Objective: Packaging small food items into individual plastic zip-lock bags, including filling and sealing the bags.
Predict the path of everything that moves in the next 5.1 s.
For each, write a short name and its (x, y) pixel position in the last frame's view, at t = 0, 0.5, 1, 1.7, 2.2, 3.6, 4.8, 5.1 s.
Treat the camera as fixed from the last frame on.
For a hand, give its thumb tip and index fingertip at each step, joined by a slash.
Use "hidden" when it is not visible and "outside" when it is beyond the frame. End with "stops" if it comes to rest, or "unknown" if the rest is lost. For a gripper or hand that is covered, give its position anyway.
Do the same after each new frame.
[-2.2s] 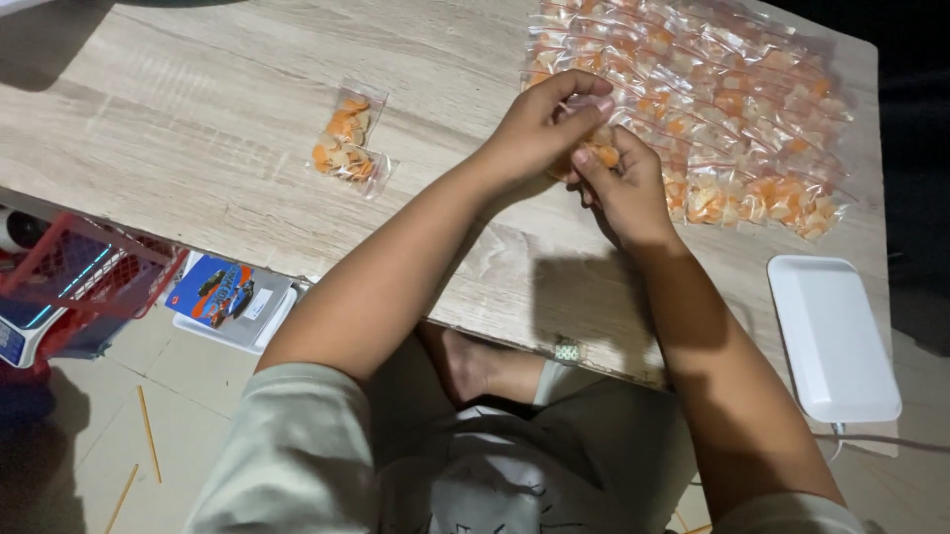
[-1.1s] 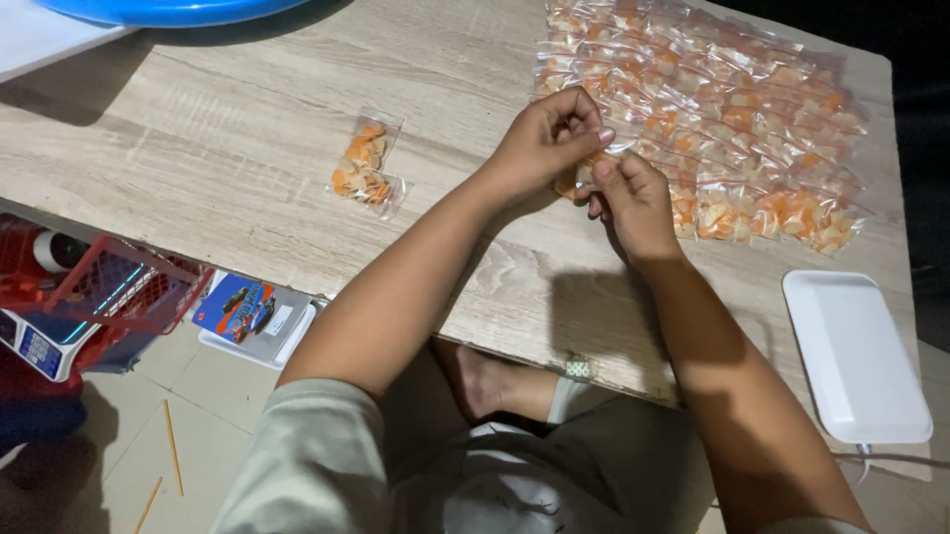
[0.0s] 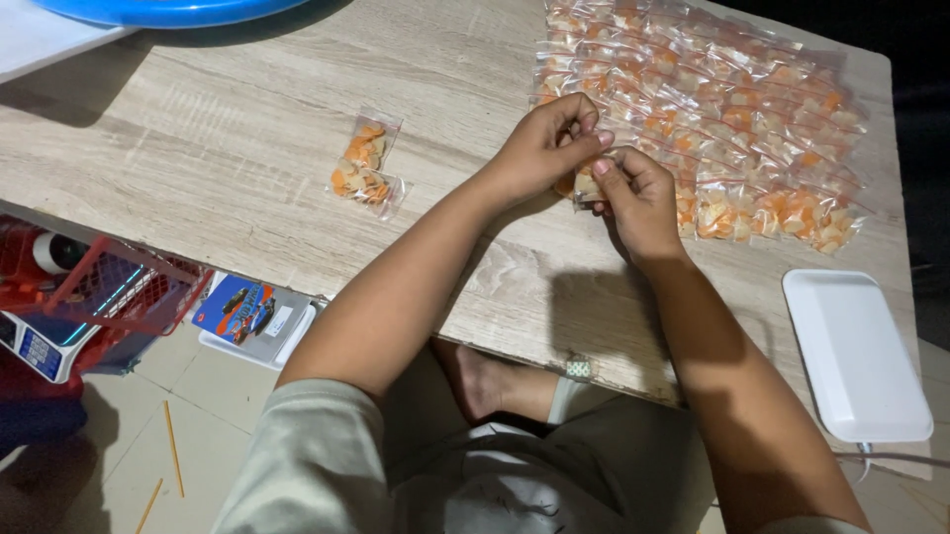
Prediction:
small zip-lock bag of orange and cream chips: (591, 175) (590, 176) (591, 176) (607, 153) (609, 151) (618, 140) (862, 156) hidden
small zip-lock bag of orange and cream chips: (368, 142) (368, 142) (368, 142) (368, 142) (368, 142) (368, 142) (399, 121) (407, 116)
left hand: (611, 140)/(590, 140) (611, 141)/(589, 144) (611, 142)/(583, 145) (609, 137)/(602, 128) (614, 149)/(606, 142) (615, 170)/(606, 157) (386, 121)/(355, 98) (399, 111)/(400, 101)
right hand: (597, 164)/(592, 170) (595, 165)/(596, 179) (596, 164)/(593, 176) (592, 166)/(596, 166) (595, 165)/(598, 158) (619, 150)/(633, 149) (861, 154)/(883, 133) (823, 139)/(823, 119)

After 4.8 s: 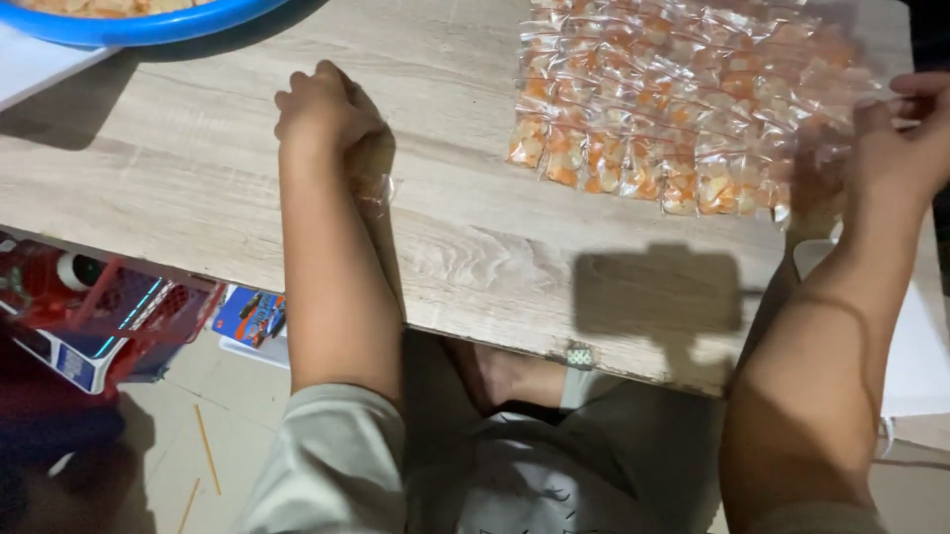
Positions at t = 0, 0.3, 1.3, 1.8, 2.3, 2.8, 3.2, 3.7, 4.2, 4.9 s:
small zip-lock bag of orange and cream chips: (382, 115) (390, 109) (592, 142) (600, 134) (591, 123) (595, 124) (598, 145) (617, 121) (601, 116) (605, 124)
left hand: (372, 116)/(339, 95) (384, 104)/(385, 94) (583, 122)/(571, 116) (586, 124)/(584, 110) (588, 122)/(585, 109) (580, 105)/(581, 110) (587, 123)/(594, 123) (594, 137)/(588, 128) stops
right hand: (874, 109)/(898, 84) (830, 96)/(828, 74) (601, 132)/(599, 145) (570, 153)/(578, 149) (565, 155)/(568, 153) (574, 154)/(570, 155) (590, 156)/(570, 155) (599, 146)/(602, 136) (593, 141)/(600, 147) (589, 145)/(597, 145)

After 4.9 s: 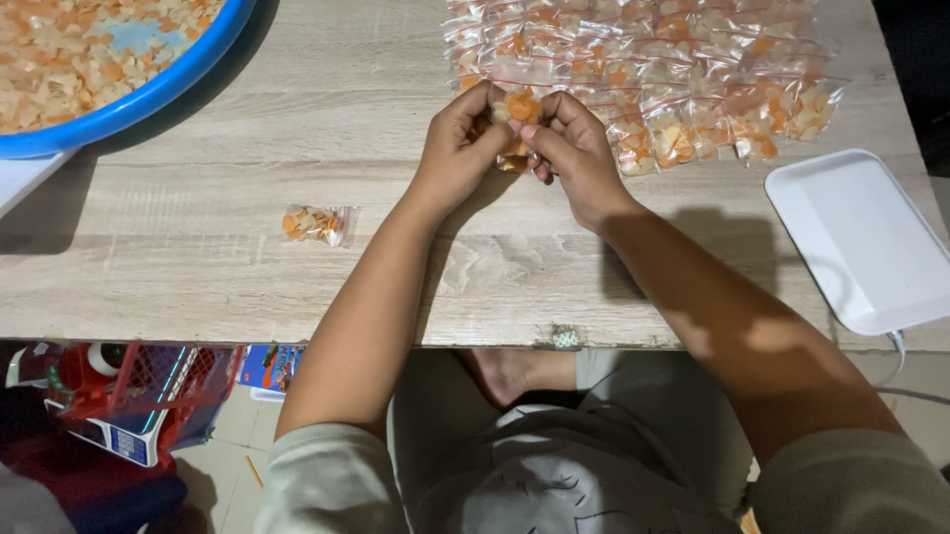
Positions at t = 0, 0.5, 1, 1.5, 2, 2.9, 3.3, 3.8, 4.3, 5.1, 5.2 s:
small zip-lock bag of orange and cream chips: (518, 107) (520, 113) (517, 117) (518, 122) (521, 117) (558, 80) (560, 82) (557, 82) (554, 80) (556, 76) (557, 73)
left hand: (516, 122)/(515, 119) (521, 119)/(522, 112) (522, 118)/(505, 117) (510, 106)/(505, 118) (524, 119)/(512, 117) (622, 423)/(613, 408) (546, 332)/(528, 313) (556, 332)/(537, 316) (571, 351)/(561, 356) (595, 334)/(568, 329) (597, 337)/(570, 330)
right hand: (522, 128)/(530, 126) (529, 125)/(536, 118) (522, 124)/(531, 120) (521, 124)/(535, 130) (535, 110)/(536, 118) (556, 98)/(568, 110) (560, 100)/(570, 112) (558, 104)/(559, 108) (553, 100)/(561, 111) (561, 98)/(567, 101) (561, 96)/(566, 98)

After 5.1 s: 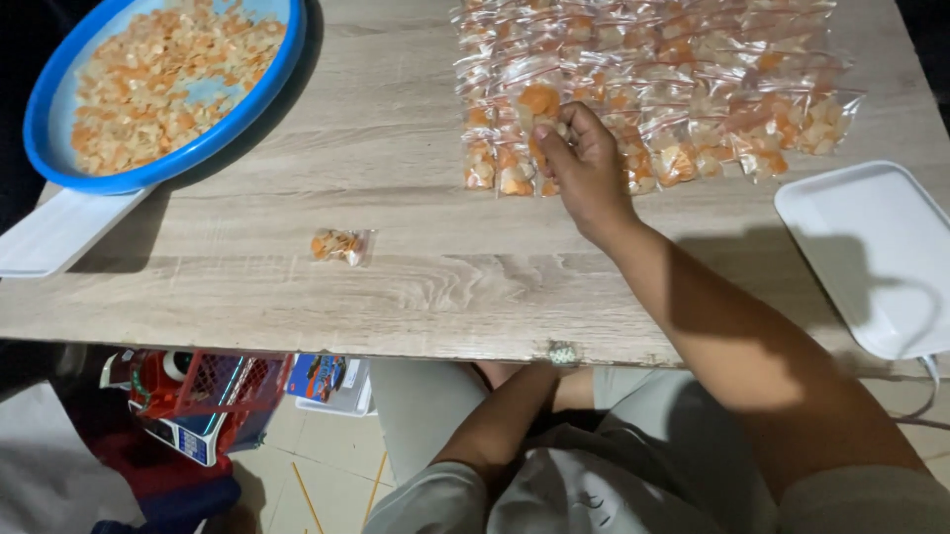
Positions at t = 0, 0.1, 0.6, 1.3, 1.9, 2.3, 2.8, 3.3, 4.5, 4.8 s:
small zip-lock bag of orange and cream chips: (537, 108) (537, 106) (533, 108) (531, 113) (527, 119) (523, 125) (532, 113) (541, 134) (507, 136) (512, 141)
left hand: (610, 354)/(587, 349) (611, 357)/(588, 350) (563, 371)/(548, 359) (593, 366)/(578, 350) (603, 354)/(588, 335) (571, 411)/(561, 363) (567, 426)/(598, 412) (507, 154)/(509, 136) (501, 135)/(501, 133) (493, 131)/(504, 127)
right hand: (543, 128)/(549, 131) (543, 127)/(547, 128) (537, 128)/(552, 141) (534, 131)/(544, 146) (529, 138)/(545, 155) (527, 143)/(544, 158) (534, 134)/(546, 151) (550, 143)/(544, 149) (528, 154)/(519, 148) (525, 159)/(520, 152)

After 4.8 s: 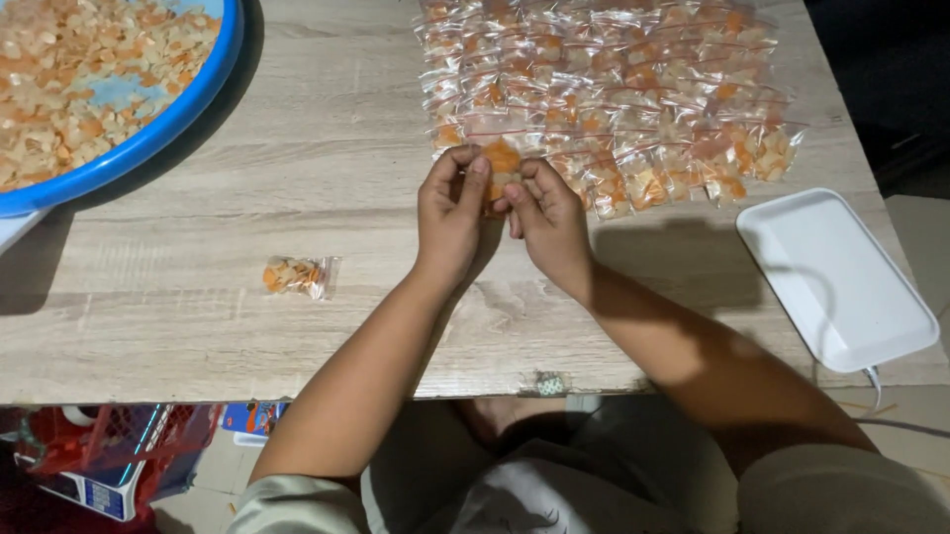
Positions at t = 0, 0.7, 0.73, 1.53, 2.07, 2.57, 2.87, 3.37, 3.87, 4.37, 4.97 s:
small zip-lock bag of orange and cream chips: (502, 166) (509, 144) (509, 144) (580, 134) (776, 156) hidden hidden hidden hidden hidden hidden
small zip-lock bag of orange and cream chips: (298, 276) (298, 276) (298, 276) (298, 276) (298, 276) (309, 276) (315, 275) (478, 167) (490, 177) (489, 198) (486, 193)
left hand: (486, 158)/(497, 154) (512, 174)/(508, 161) (512, 173)/(509, 161) (511, 185)/(509, 164) (507, 191)/(514, 184) (372, 311)/(360, 234) (334, 309)/(325, 257) (474, 170)/(480, 127) (475, 159)/(500, 134) (474, 170)/(469, 177) (471, 166)/(470, 164)
right hand: (512, 183)/(507, 176) (523, 174)/(519, 176) (525, 172)/(517, 176) (579, 143)/(583, 124) (755, 157)/(781, 140) (752, 66)/(744, 111) (621, 124)/(610, 100) (514, 197)/(488, 183) (502, 202)/(503, 191) (489, 214)/(498, 203) (483, 211)/(487, 202)

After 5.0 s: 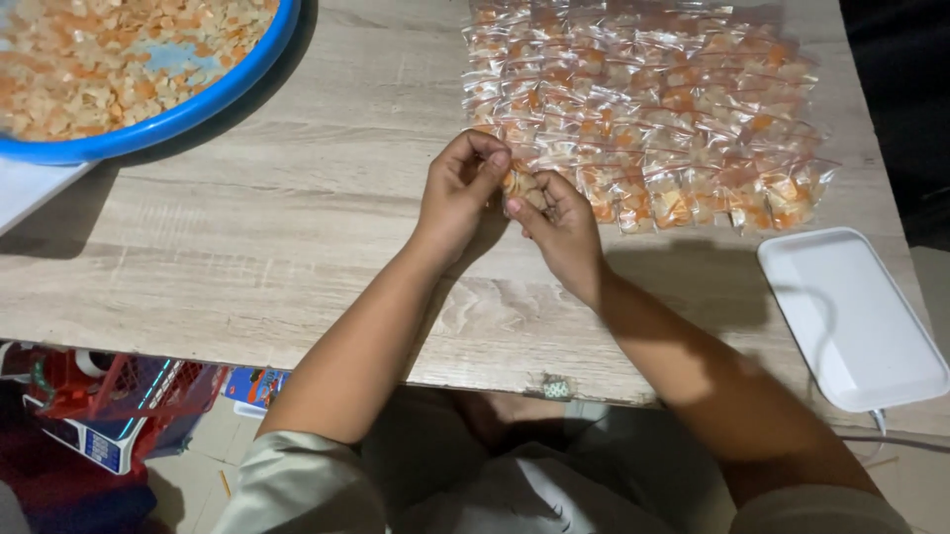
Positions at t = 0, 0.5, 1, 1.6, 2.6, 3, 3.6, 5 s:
small zip-lock bag of orange and cream chips: (518, 184) (517, 184) (526, 185) (524, 191) (532, 194) (535, 176) (526, 173) (540, 185)
left hand: (508, 155)/(507, 153) (498, 152)/(497, 151) (523, 173)/(516, 162) (523, 167)/(518, 170) (533, 181)/(528, 174) (544, 190)/(538, 174) (537, 174)/(528, 148) (514, 167)/(513, 167)
right hand: (512, 201)/(517, 193) (505, 202)/(512, 192) (513, 205)/(523, 186) (541, 184)/(541, 171) (554, 172)/(550, 175) (566, 169)/(560, 165) (541, 192)/(538, 188) (541, 185)/(556, 173)

